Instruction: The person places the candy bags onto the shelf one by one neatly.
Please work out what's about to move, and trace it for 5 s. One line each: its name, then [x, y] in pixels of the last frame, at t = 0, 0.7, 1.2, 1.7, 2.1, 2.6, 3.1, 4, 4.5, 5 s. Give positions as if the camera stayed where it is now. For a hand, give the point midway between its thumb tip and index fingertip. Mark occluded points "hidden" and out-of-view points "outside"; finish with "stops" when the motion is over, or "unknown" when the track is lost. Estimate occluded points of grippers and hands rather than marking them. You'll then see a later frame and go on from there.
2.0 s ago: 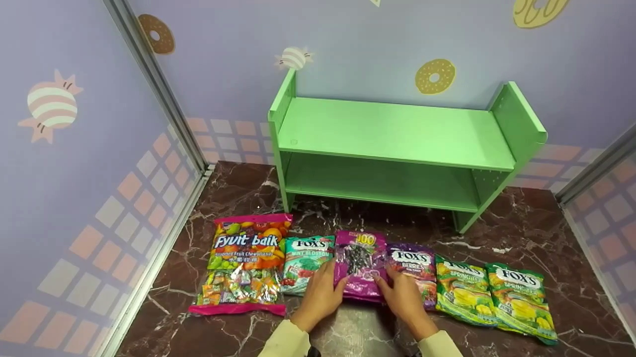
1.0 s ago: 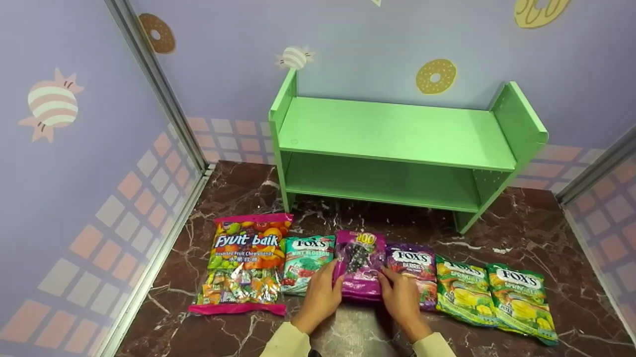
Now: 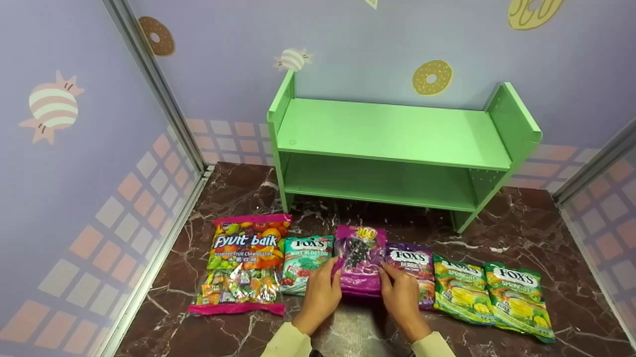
magenta Lot 100 grape candy bag: [360, 260] [360, 254] [361, 251] [363, 248] [363, 244] [366, 238] [370, 230] [376, 213] [378, 206] [380, 198]
left hand: [337, 260] [336, 257] [335, 254] [336, 251] [337, 248] [339, 243] [341, 236] [346, 219] [347, 212] [349, 204]
right hand: [376, 261] [379, 257] [380, 254] [382, 252] [383, 248] [386, 243] [390, 237] [398, 220] [400, 212] [401, 203]

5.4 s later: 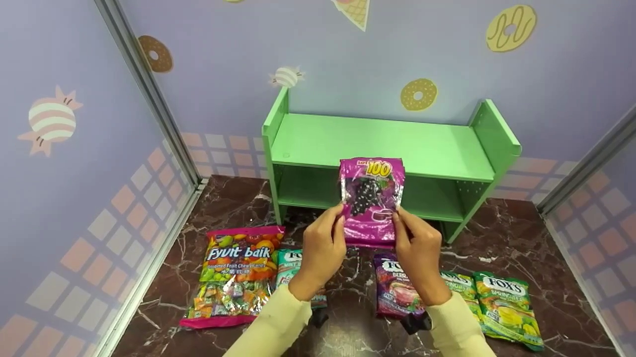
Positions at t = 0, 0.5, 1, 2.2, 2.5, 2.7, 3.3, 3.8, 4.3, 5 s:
magenta Lot 100 grape candy bag: [371, 202] [372, 193] [375, 185] [377, 174] [377, 171] [377, 170] [377, 165] [378, 160] [379, 156] [379, 151]
left hand: [342, 207] [344, 198] [347, 189] [349, 175] [350, 171] [350, 168] [352, 161] [352, 154] [355, 150] [355, 146]
right hand: [391, 207] [394, 198] [396, 188] [397, 175] [397, 171] [397, 168] [398, 161] [399, 156] [400, 151] [399, 146]

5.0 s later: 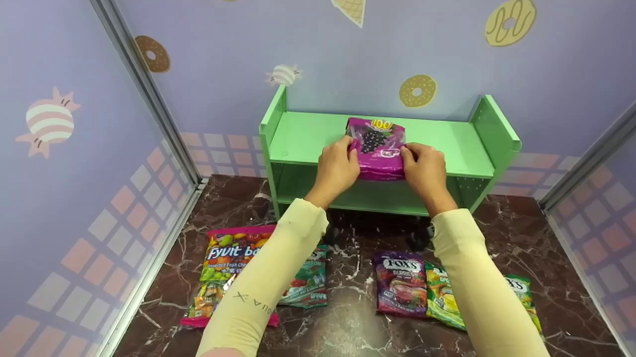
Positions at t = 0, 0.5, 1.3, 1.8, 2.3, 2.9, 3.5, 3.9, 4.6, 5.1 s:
magenta Lot 100 grape candy bag: [377, 149] [376, 145] [376, 139] [378, 138] [379, 138] [379, 138] [382, 138] [391, 138] [410, 138] [425, 139]
right hand: [398, 143] [397, 140] [398, 135] [398, 134] [397, 137] [391, 151] [395, 151] [404, 151] [424, 152] [444, 151]

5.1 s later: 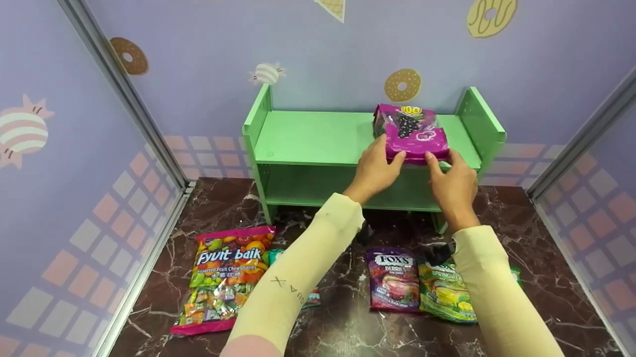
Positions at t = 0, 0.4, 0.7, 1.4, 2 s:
magenta Lot 100 grape candy bag: [411, 134] [422, 134] [431, 134] [443, 135] [449, 134]
left hand: [390, 138] [402, 139] [410, 140] [422, 140] unknown
right hand: [431, 145] [446, 145] [455, 147] [471, 153] [477, 153]

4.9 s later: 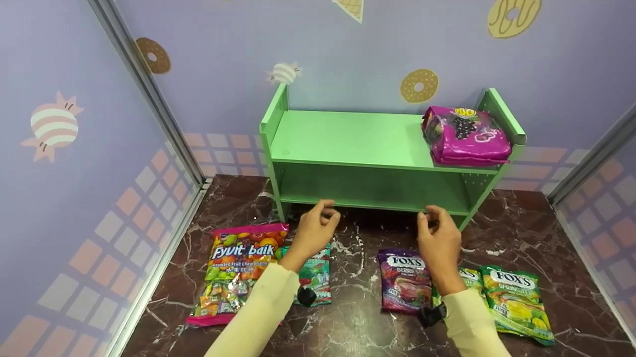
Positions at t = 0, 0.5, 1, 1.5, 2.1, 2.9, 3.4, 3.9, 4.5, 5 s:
teal Fox's mint candy bag: [307, 276] [307, 276] [307, 276] [307, 276] [306, 274] [307, 274] [315, 275] [323, 277] stops
purple Fox's berries candy bag: [405, 282] [405, 282] [405, 282] [405, 282] [405, 282] [391, 280] hidden hidden [374, 279] [374, 279]
green-yellow Fox's candy bag: [460, 291] [460, 291] [460, 291] [460, 291] [458, 291] [442, 290] hidden hidden [424, 288] [424, 287]
green-yellow Fox's candy bag: [517, 303] [517, 303] [517, 303] [517, 303] [515, 302] [496, 297] hidden hidden [479, 296] [480, 297]
left hand: [335, 204] [325, 220] [325, 242] [326, 255] [322, 263] [326, 265] [334, 266] [341, 267] [342, 266] [325, 260]
right hand: [419, 207] [418, 227] [433, 239] [479, 264] [478, 276] [462, 274] unknown

